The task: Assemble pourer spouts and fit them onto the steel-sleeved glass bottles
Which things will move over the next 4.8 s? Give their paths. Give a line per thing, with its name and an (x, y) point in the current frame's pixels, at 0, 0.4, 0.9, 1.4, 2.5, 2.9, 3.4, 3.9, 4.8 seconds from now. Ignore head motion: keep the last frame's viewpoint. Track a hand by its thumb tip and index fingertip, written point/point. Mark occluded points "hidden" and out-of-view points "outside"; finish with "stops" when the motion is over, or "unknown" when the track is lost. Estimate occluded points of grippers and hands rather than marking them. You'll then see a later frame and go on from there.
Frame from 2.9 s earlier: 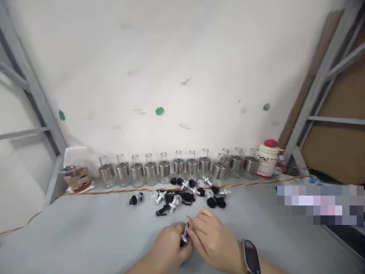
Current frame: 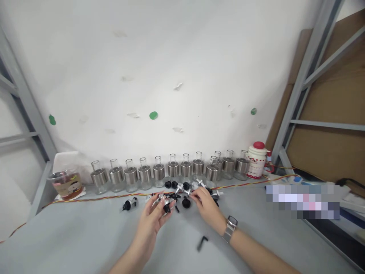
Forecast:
silver pourer spout with black stopper: (167, 205) (169, 210) (172, 208) (177, 214) (176, 226) (179, 231) (180, 229) (181, 228) (179, 225)
black L-shaped spout lever: (202, 242) (202, 242) (203, 244) (189, 218) (181, 210) (178, 224) (180, 223) (183, 223) (180, 220)
left hand: (165, 200)/(163, 194) (168, 203)/(168, 200) (171, 205)/(168, 199) (181, 219)/(177, 203) (179, 220)/(177, 221) (183, 228)/(180, 229) (184, 227)/(179, 227) (182, 220)/(179, 226) (180, 213)/(176, 222)
right hand: (194, 196)/(192, 199) (202, 199)/(202, 203) (208, 244)/(203, 247) (187, 213)/(187, 213) (186, 209)/(189, 205) (183, 221)/(189, 214) (183, 220)/(190, 215) (183, 219)/(191, 215) (182, 219)/(190, 211)

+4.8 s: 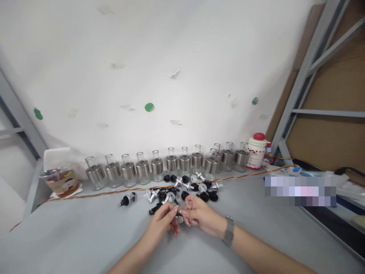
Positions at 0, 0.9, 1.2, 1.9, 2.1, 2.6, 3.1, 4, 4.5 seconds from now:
right hand: (181, 213)/(189, 205) (180, 209)/(185, 204) (180, 209)/(183, 204) (181, 208)/(181, 204) (180, 210)/(182, 204) (181, 210)/(183, 205) (180, 208)/(181, 205) stops

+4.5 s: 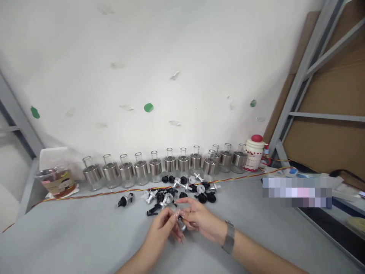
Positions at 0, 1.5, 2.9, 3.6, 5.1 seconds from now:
silver pourer spout with black stopper: (181, 225) (142, 189) (128, 191) stops
black L-shaped spout lever: (179, 218) (138, 183) hidden hidden hidden
silver pourer spout top: (201, 190) (201, 190) (201, 190) (201, 190) (180, 204)
left hand: (178, 211)/(177, 219) (135, 181)/(135, 187) (151, 194)/(149, 178) (154, 198)/(155, 185) (177, 221)/(176, 195)
right hand: (179, 212)/(178, 204) (187, 196)/(187, 198) (188, 201)/(179, 193) (210, 183)/(206, 178) (182, 207)/(184, 200)

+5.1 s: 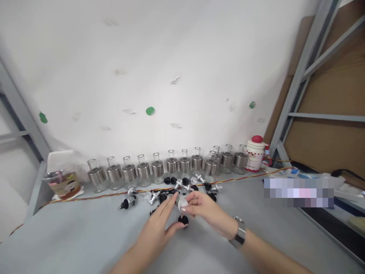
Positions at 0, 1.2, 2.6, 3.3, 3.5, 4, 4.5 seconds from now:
silver pourer spout top: (182, 205) (174, 210) (174, 219) (173, 211) (179, 216) (184, 216) (183, 219)
black ribbed stopper: (183, 221) (181, 205) (182, 218) (180, 209) (184, 214) (190, 212) (188, 217)
left hand: (179, 221)/(178, 196) (178, 219)/(176, 208) (178, 226)/(174, 227) (176, 219)/(173, 215) (181, 223)/(178, 223) (179, 227)/(182, 218) (175, 225)/(178, 227)
right hand: (184, 207)/(187, 201) (183, 209)/(183, 205) (189, 219)/(188, 226) (184, 202)/(185, 212) (183, 203)/(182, 215) (184, 197)/(188, 217) (181, 203)/(183, 219)

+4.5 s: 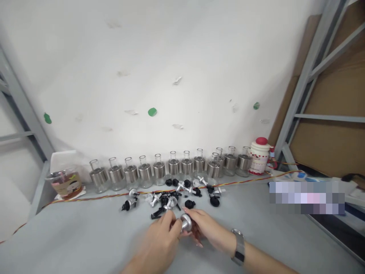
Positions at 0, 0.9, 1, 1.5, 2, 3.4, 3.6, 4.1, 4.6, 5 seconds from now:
silver pourer spout top: (185, 223) (180, 216) (181, 216) (181, 220) (180, 221) (179, 215) (180, 215) (182, 221) (176, 210) (166, 212)
black ribbed stopper: (190, 221) (186, 215) (186, 216) (186, 218) (185, 219) (184, 216) (184, 215) (187, 221) (182, 209) (168, 217)
left hand: (176, 229)/(180, 231) (178, 215)/(179, 224) (177, 218)/(180, 225) (178, 224)/(179, 231) (178, 224)/(177, 235) (178, 209)/(180, 229) (179, 212)/(179, 226) (179, 223)/(181, 233) (175, 207)/(176, 223) (165, 203)/(167, 212)
right hand: (183, 206)/(185, 223) (187, 206)/(187, 221) (185, 205)/(185, 223) (184, 207)/(185, 223) (186, 206)/(182, 225) (186, 215)/(186, 225) (186, 212)/(186, 224) (186, 206)/(190, 230) (192, 195)/(193, 222) (198, 203)/(194, 199)

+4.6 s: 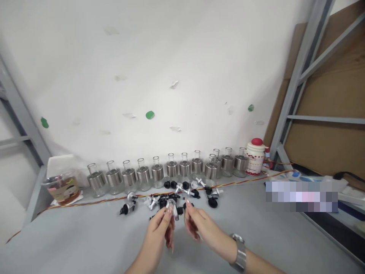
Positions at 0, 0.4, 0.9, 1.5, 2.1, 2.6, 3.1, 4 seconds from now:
silver pourer spout top: (175, 212) (164, 214) (163, 215) (170, 220) (176, 231) (176, 234) (170, 218) (169, 217)
black ribbed stopper: (180, 211) (166, 219) (164, 222) (168, 231) (173, 239) (173, 242) (167, 227) (161, 219)
black ribbed stopper: (189, 205) (189, 205) (189, 207) (181, 209) stops
small black spout insert: hidden hidden hidden (194, 198) (181, 219) (182, 226) hidden hidden
left hand: (173, 209)/(174, 225) (163, 205)/(165, 214) (169, 208)/(169, 205) (177, 221)/(176, 208) (180, 233)/(181, 213) (179, 236)/(179, 213) (176, 221)/(175, 209) (177, 217)/(178, 213)
right hand: (189, 197)/(191, 223) (196, 205)/(192, 201) (196, 207)/(192, 205) (195, 200)/(192, 201) (185, 219)/(180, 222) (188, 226)/(183, 235) (189, 208)/(181, 200) (214, 199)/(211, 196)

